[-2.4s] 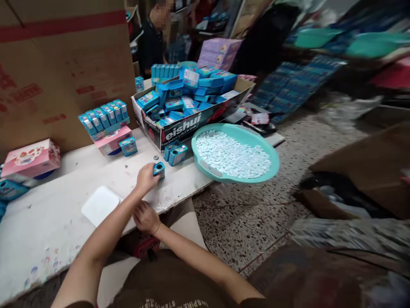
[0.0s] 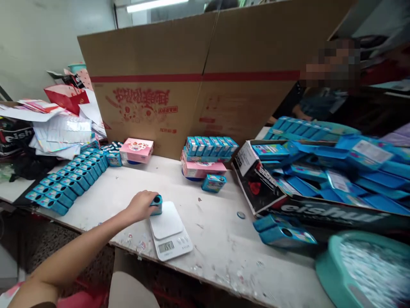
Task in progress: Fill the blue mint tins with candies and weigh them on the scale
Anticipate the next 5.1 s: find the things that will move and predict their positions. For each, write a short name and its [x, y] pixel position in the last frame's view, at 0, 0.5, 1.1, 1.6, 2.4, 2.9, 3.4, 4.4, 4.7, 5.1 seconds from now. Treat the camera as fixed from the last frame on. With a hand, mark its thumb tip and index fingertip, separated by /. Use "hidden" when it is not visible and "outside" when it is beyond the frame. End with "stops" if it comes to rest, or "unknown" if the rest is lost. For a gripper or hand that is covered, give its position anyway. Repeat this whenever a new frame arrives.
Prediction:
blue mint tin: [156, 204] [118, 157] hidden hidden [118, 157] stops
blue mint tin: [270, 224] [270, 224] [270, 224] [274, 211] [238, 228] [236, 233] [213, 217] [165, 208] stops
blue mint tin: [287, 237] [287, 237] [287, 237] [294, 225] [246, 248] [253, 247] [247, 241] [253, 251] stops
left hand: [156, 206]/[159, 198] [121, 158]/[118, 156] [242, 211]/[252, 199] [308, 237]/[296, 209] [262, 262]/[246, 222] [231, 229]/[273, 234] [213, 213]/[227, 206] [163, 220]/[151, 202] [149, 233]/[137, 213] [146, 233]/[138, 217]

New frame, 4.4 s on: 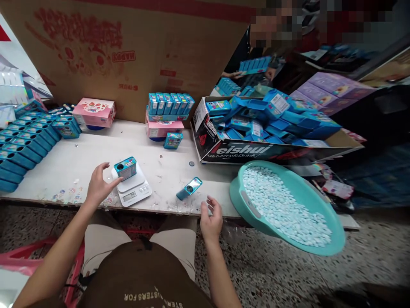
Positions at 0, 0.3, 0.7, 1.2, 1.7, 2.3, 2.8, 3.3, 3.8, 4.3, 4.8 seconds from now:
blue mint tin: [126, 169] [126, 169] [126, 169] [125, 169] [125, 171] [148, 178] [164, 185] [156, 170] [123, 161] stops
handful of white mint candies: hidden hidden hidden hidden hidden hidden [166, 189] [168, 185] [176, 205] [196, 213] [205, 213]
left hand: [121, 178]/[109, 164] [111, 191]/[97, 177] [109, 192]/[100, 181] [127, 179]/[116, 167] [116, 174]/[112, 159] [144, 183]/[150, 173] [157, 186]/[170, 181] [155, 176]/[152, 163] [126, 164]/[117, 155] [104, 180]/[93, 172] [97, 184]/[93, 181]
right hand: [204, 203]/[207, 196] [206, 200]/[206, 196] [205, 201]/[205, 197] [204, 204]/[202, 200] [159, 195]/[157, 189] [167, 179]/[160, 177] [170, 176]/[168, 173] [171, 177]/[171, 175] [178, 189]/[181, 201] [197, 198]/[201, 210] [205, 200]/[208, 210]

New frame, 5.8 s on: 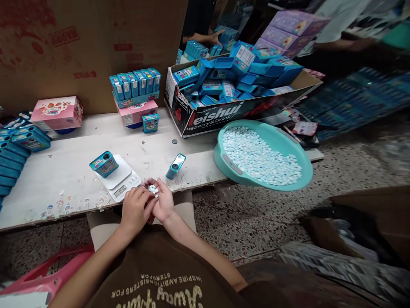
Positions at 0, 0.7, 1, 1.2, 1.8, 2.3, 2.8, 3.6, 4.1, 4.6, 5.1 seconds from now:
blue mint tin: [104, 164] [104, 164] [104, 164] [104, 164] [104, 164] [104, 164] [104, 164] [57, 162] [27, 152] [28, 150] [28, 147]
blue mint tin: [176, 166] [176, 166] [176, 166] [176, 166] [176, 166] [176, 166] [176, 166] [176, 166] [176, 166] [176, 166] [167, 159]
handful of white mint candies: [153, 190] [153, 191] [148, 191] [146, 196] [152, 198] [157, 199] [159, 201] [156, 198] [163, 197] [169, 195] [192, 202]
left hand: [155, 199]/[154, 197] [107, 162]/[102, 160] [140, 201]/[139, 192] [148, 207]/[147, 200] [116, 193]/[108, 180] [96, 199]/[66, 182] [87, 172]/[71, 155] [60, 165]/[58, 157] [28, 153]/[22, 148] [145, 155]/[148, 146] [163, 157]/[164, 155]
right hand: [157, 179]/[151, 181] [157, 180]/[152, 180] [154, 180]/[145, 179] [150, 185]/[142, 185] [155, 188]/[150, 188] [160, 189]/[156, 188] [162, 191]/[158, 190] [154, 190]/[153, 190] unknown

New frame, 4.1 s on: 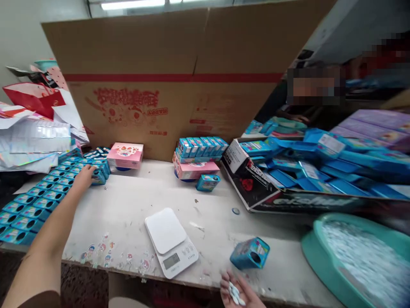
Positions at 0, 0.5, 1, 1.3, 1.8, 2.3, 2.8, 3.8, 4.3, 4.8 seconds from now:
blue mint tin: [250, 254] [250, 254] [239, 233] [177, 213] [171, 219] [169, 219] [169, 219] [236, 231] stops
handful of white mint candies: [239, 297] [252, 299] outside outside outside outside outside [226, 234] [229, 233] [230, 234]
left hand: [99, 176]/[96, 171] [225, 224]/[231, 214] [249, 235]/[248, 232] [186, 219]/[186, 212] [185, 225]/[181, 198] [142, 241]/[138, 233] [166, 232]/[151, 210] [228, 233]/[238, 224] [227, 235]/[238, 228] [229, 237]/[244, 232]

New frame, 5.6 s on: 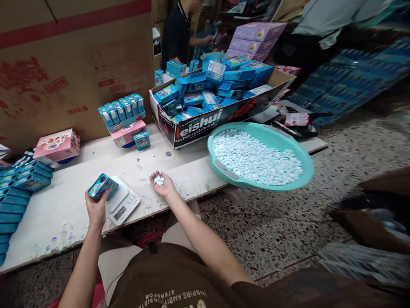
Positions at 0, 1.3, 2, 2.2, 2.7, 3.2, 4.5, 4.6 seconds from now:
blue mint tin: [102, 188] [103, 195] [103, 195] [103, 194] [141, 176] [150, 178] [97, 191] [97, 191]
handful of white mint candies: [159, 181] [183, 189] [167, 196] [163, 194] [184, 168] hidden [177, 189] [177, 190]
left hand: [108, 190]/[98, 187] [178, 179]/[179, 177] [116, 211]/[94, 211] [111, 198]/[95, 195] [139, 184]/[136, 173] [149, 187]/[146, 175] [106, 192]/[92, 193] [105, 194]/[91, 194]
right hand: [160, 173]/[159, 171] [181, 181]/[181, 180] [163, 188]/[165, 188] [162, 187]/[159, 184] [185, 157]/[186, 157] [212, 149]/[205, 148] [174, 176]/[179, 185] [173, 177]/[178, 186]

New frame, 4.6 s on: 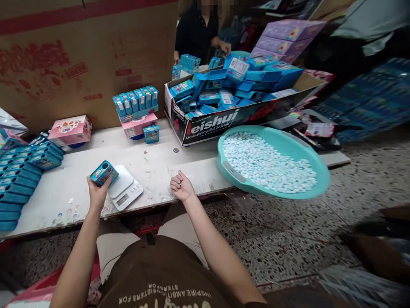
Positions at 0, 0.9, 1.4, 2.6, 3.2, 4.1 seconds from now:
handful of white mint candies: [180, 184] [179, 187] [161, 179] [109, 165] [115, 163] [171, 181]
left hand: [111, 178]/[98, 176] [88, 207]/[88, 207] [89, 208]/[90, 208] [92, 212]/[93, 211] [92, 212]/[93, 211] [87, 192]/[87, 190]
right hand: [178, 172]/[182, 181] [177, 176]/[180, 183] [160, 171]/[160, 173] [106, 160]/[102, 158] [112, 158]/[109, 155] [169, 175]/[169, 171]

